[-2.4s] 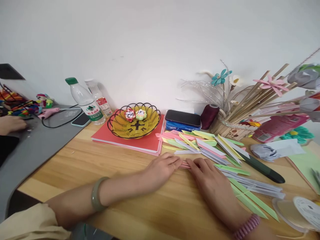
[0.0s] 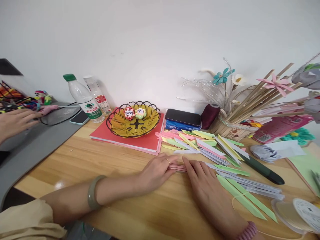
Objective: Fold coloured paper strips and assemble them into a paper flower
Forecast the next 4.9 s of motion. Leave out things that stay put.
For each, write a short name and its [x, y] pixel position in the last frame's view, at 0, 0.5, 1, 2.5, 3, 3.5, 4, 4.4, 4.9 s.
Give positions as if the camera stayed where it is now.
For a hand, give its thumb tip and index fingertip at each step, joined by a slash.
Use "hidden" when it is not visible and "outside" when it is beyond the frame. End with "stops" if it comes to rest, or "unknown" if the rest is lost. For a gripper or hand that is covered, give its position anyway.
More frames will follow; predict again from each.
stack of red and white folded paper strips: [179, 167] [179, 167] [182, 162] [195, 157] [197, 162] [195, 160] stops
red and white folded paper strip: hidden hidden hidden [190, 178] [190, 182] [195, 178] [193, 162] [193, 161] [191, 158]
left hand: [176, 169]/[182, 157] [173, 169]/[182, 159] [172, 176]/[176, 153] [180, 171]/[182, 174] [179, 174]/[182, 177] [184, 171]/[185, 172] [178, 160]/[181, 160] [179, 159]/[180, 158] [177, 155]/[179, 155]
right hand: [193, 175]/[181, 161] [187, 172]/[180, 167] [191, 167]/[186, 163] [202, 161]/[197, 156] [209, 156]/[204, 152] [207, 162]/[200, 151] [204, 167]/[195, 150] [199, 168]/[194, 149] [199, 168]/[194, 151]

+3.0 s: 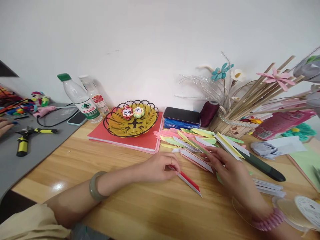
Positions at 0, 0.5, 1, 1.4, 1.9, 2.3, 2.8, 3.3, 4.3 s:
stack of red and white folded paper strips: [196, 160] [194, 158] [194, 156] [193, 155] [193, 157] [196, 162] [186, 157] [183, 156] [187, 149]
red and white folded paper strip: [189, 181] [194, 178] [192, 161] [191, 160] [190, 157] [187, 152] hidden hidden hidden
left hand: [178, 173]/[181, 176] [182, 170]/[183, 171] [176, 159]/[179, 159] [177, 158]/[179, 157] [176, 154]/[177, 154] [174, 152]/[175, 151] [177, 157]/[173, 147] [177, 158]/[177, 147] [188, 148]/[189, 144]
right hand: [208, 154]/[203, 150] [206, 160]/[199, 150] [203, 165]/[194, 148] [198, 166]/[193, 148] [197, 166]/[193, 149] [213, 155]/[210, 148] [199, 162]/[197, 160] [197, 166]/[193, 166] [217, 155]/[214, 151]

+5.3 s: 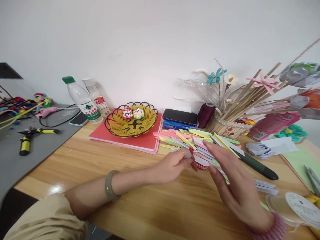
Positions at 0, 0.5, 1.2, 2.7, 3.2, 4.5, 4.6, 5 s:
stack of red and white folded paper strips: [190, 157] [187, 161] [186, 161] [180, 155] stops
left hand: [193, 158]/[194, 166] [197, 170]/[197, 173] [196, 168]/[193, 170] [185, 149]/[182, 156] [184, 151]/[184, 157] [180, 151]/[185, 151] [181, 152]/[187, 151] [182, 154]/[186, 150]
right hand: [210, 166]/[206, 144] [206, 179]/[199, 151] [201, 186]/[203, 153] [187, 170]/[183, 172] [186, 172]/[182, 173] [193, 162]/[190, 158] [193, 164]/[189, 161] [191, 175]/[181, 164]

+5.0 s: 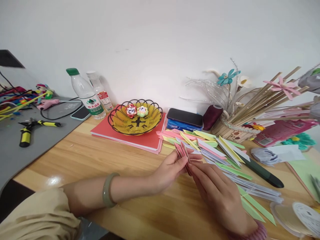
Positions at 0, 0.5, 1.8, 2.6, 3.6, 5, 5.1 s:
stack of red and white folded paper strips: [184, 157] [185, 163] [184, 165] [185, 166] [181, 161] [170, 159] [171, 159]
left hand: [190, 156]/[193, 153] [192, 157]/[193, 160] [197, 161]/[197, 158] [196, 161]/[194, 163] [178, 143]/[186, 153] [177, 145]/[172, 156] [176, 145]/[172, 156]
right hand: [196, 179]/[187, 167] [199, 171]/[200, 152] [184, 180]/[186, 151] [186, 179]/[190, 150] [188, 172]/[184, 174] [199, 167]/[199, 161] [200, 169]/[198, 161]

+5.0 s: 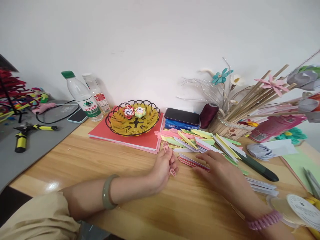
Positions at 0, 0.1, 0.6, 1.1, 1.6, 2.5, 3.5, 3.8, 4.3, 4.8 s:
stack of red and white folded paper strips: [169, 159] [169, 159] [171, 159] [177, 162] [179, 163] [184, 168] [187, 180] [185, 172] stops
left hand: [175, 144]/[170, 155] [175, 144]/[170, 155] [174, 145]/[172, 154] [181, 151]/[184, 150] [185, 153]/[187, 155] [195, 162]/[190, 170] [184, 190]/[197, 182] [183, 176]/[191, 170] [178, 172]/[184, 165] [177, 175]/[183, 164]
right hand: [198, 165]/[197, 159] [198, 167]/[196, 159] [198, 159]/[196, 163] [186, 162]/[185, 165] [186, 170]/[181, 176] [191, 158]/[187, 150] [203, 185]/[184, 169] [203, 183]/[187, 167] [198, 182]/[186, 168] [199, 180]/[187, 169]

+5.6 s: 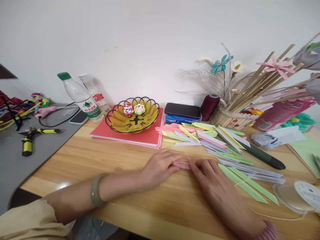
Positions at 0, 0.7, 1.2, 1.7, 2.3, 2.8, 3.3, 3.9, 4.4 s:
stack of red and white folded paper strips: [182, 165] [183, 165] [182, 166] [180, 168] [191, 170] [194, 170] [190, 166] [186, 163] [186, 161]
left hand: [181, 168]/[184, 157] [180, 167]/[183, 161] [180, 155]/[184, 160] [184, 167]/[182, 166] [187, 178]/[191, 164] [185, 175]/[192, 170] [183, 166]/[186, 163] [178, 168]/[187, 161] [176, 168]/[184, 160]
right hand: [201, 174]/[187, 162] [200, 173]/[189, 163] [204, 178]/[192, 164] [201, 180]/[188, 165] [222, 184]/[203, 171] [222, 183]/[204, 167] [218, 179]/[201, 162] [198, 169]/[187, 160] [199, 168]/[187, 157]

